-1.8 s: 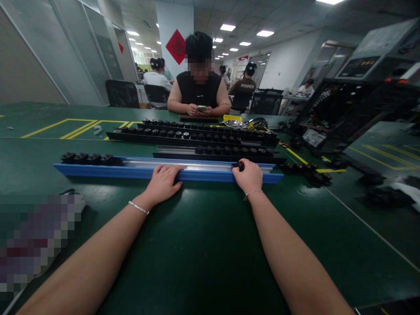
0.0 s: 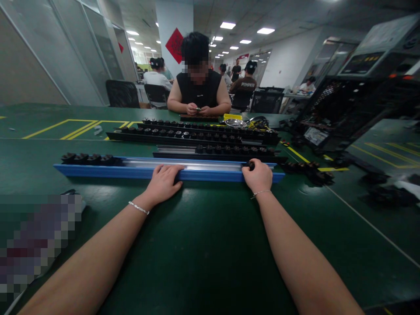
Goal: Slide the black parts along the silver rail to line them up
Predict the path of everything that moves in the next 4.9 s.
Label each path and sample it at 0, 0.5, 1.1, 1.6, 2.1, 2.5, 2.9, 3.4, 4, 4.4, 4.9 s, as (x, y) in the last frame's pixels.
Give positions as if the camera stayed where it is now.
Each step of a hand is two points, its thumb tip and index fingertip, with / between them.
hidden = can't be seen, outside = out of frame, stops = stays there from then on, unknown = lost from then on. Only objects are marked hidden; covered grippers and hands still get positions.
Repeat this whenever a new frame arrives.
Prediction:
black plastic slider part: (251, 165) (255, 166) (258, 166) (263, 166) (265, 165) (266, 166) (271, 166) (273, 166) (278, 167) (282, 167) (284, 167)
right hand: (248, 168)/(248, 164) (251, 168)/(251, 164) (254, 168)/(255, 164) (258, 168)/(259, 163) (260, 168)/(262, 164) (262, 168)/(263, 164) (266, 169)/(267, 165) (268, 169)/(270, 163) (272, 169)/(274, 164) (276, 169)/(278, 163) (279, 170)/(281, 164)

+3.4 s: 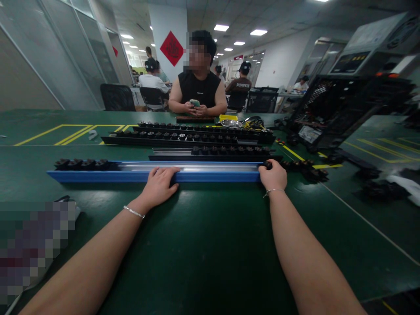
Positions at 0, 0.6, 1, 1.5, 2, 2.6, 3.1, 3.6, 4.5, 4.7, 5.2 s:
black plastic slider part: (268, 164) (274, 165) (277, 166) (280, 165) (313, 174) (309, 173) (304, 166) hidden hidden hidden hidden
black plastic slider part: (102, 164) (102, 164) (102, 164) (102, 164) (102, 164) (102, 164) (102, 164) (104, 165) (106, 165) (106, 165) (111, 165)
left hand: (176, 184)/(180, 170) (176, 184)/(180, 170) (177, 184)/(180, 171) (176, 183)/(179, 170) (176, 183)/(179, 171) (176, 183)/(179, 171) (170, 173)/(170, 161) (113, 165)/(90, 164) (114, 162)/(101, 163) (115, 163)/(102, 164) (118, 165)/(107, 164)
right hand: (264, 168)/(266, 162) (268, 168)/(270, 163) (272, 168)/(274, 162) (274, 168)/(277, 162) (302, 174)/(307, 169) (303, 177)/(308, 171) (300, 167)/(304, 159) (259, 168)/(255, 163) stops

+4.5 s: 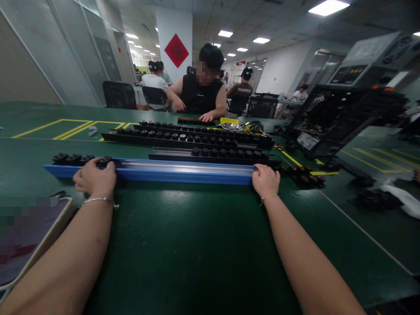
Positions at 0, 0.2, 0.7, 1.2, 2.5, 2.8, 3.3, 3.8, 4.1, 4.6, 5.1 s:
black plastic slider part: (105, 162) (105, 162) (110, 162) (113, 162) (124, 162) (133, 163) (133, 162) (136, 163) (138, 163) stops
left hand: (114, 159)/(100, 160) (115, 160)/(101, 161) (117, 162)/(106, 161) (119, 163)/(108, 161) (130, 164)/(119, 161) (137, 165)/(129, 162) (138, 164)/(129, 162) (140, 165)/(133, 163) (142, 165)/(134, 162) stops

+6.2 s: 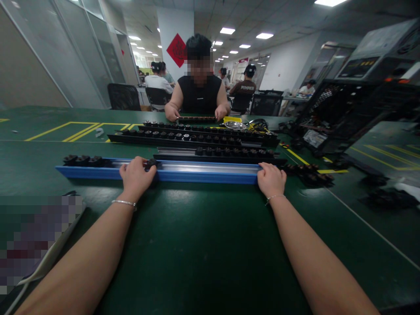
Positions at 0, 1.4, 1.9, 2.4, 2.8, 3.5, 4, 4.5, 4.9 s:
black plastic slider part: (150, 164) (155, 164) (156, 164) (159, 164) (160, 164) (164, 164) (165, 164) (167, 164) (169, 164)
left hand: (153, 166)/(148, 163) (157, 167)/(153, 164) (157, 167)/(154, 164) (158, 168)/(156, 165) (159, 168)/(157, 165) (158, 169)/(158, 166) (156, 171)/(158, 168) (157, 172)/(159, 169) (159, 173)/(162, 169)

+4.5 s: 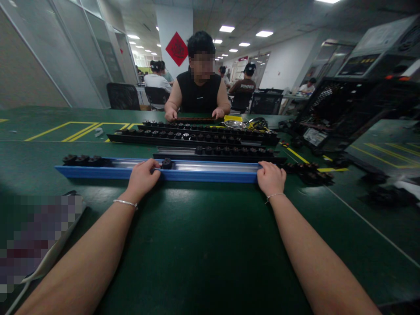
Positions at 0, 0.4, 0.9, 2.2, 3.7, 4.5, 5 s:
black plastic slider part: (167, 164) (169, 163) (171, 163) (173, 164) (177, 163) (181, 164) (180, 164)
left hand: (157, 171)/(159, 169) (159, 172)/(162, 168) (159, 172)/(163, 169) (163, 174)/(168, 170) (167, 175)/(172, 170) (169, 177)/(175, 168) (169, 177)/(174, 166)
right hand: (263, 169)/(258, 163) (262, 169)/(257, 163) (263, 169)/(257, 163) (262, 169)/(257, 163) (262, 169)/(257, 163) (263, 169)/(257, 163) (238, 174)/(232, 165)

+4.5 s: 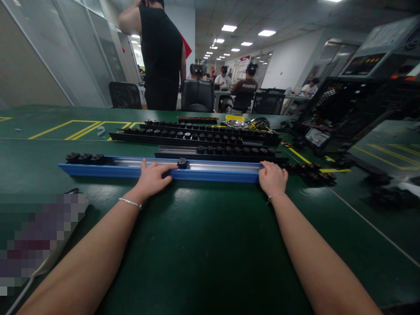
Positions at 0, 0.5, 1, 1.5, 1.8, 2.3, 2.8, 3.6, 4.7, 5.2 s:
black plastic slider part: (182, 164) (182, 164) (183, 162) (183, 162) (184, 162) (187, 162) (191, 162) (196, 163) (205, 163) (209, 162)
right hand: (264, 169)/(259, 163) (240, 174)/(233, 165) (178, 166)/(180, 154) (177, 163)/(182, 160) (178, 163)/(182, 162) (182, 163)/(185, 162) (187, 164)/(190, 162) (191, 164)/(194, 162) (200, 165)/(202, 161) (204, 165)/(205, 162)

